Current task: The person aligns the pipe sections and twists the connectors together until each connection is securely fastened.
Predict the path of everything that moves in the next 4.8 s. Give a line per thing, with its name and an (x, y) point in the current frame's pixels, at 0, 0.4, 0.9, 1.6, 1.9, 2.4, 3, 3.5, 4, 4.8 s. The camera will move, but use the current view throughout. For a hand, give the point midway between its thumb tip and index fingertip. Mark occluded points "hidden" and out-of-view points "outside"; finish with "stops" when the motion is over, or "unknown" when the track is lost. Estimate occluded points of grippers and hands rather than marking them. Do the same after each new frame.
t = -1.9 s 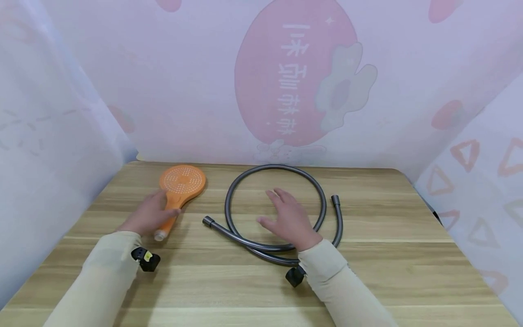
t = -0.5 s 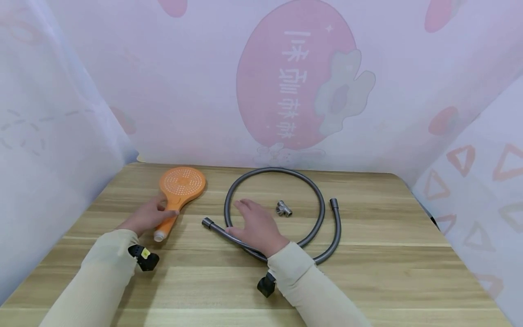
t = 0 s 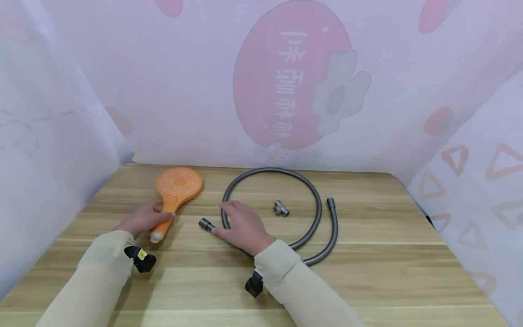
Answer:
left hand: (161, 206) (162, 209) (161, 209) (164, 211) stops
right hand: (208, 215) (203, 216) (200, 218) (196, 220) (194, 221) (194, 222) (195, 222) (197, 224) stops

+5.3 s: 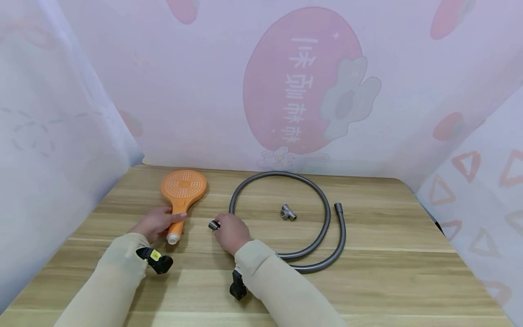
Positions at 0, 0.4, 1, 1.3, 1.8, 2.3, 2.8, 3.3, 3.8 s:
orange shower head: (182, 197) (181, 195) (180, 188) (180, 186) (184, 180) (190, 174) (190, 166) (190, 161) (192, 158)
left hand: (174, 213) (173, 210) (175, 206) (174, 203) (180, 198) (187, 194) (188, 187) (192, 183) (196, 181)
right hand: (207, 225) (208, 224) (210, 224) (212, 222) (214, 222) (219, 222) (220, 221) (223, 222) (226, 221)

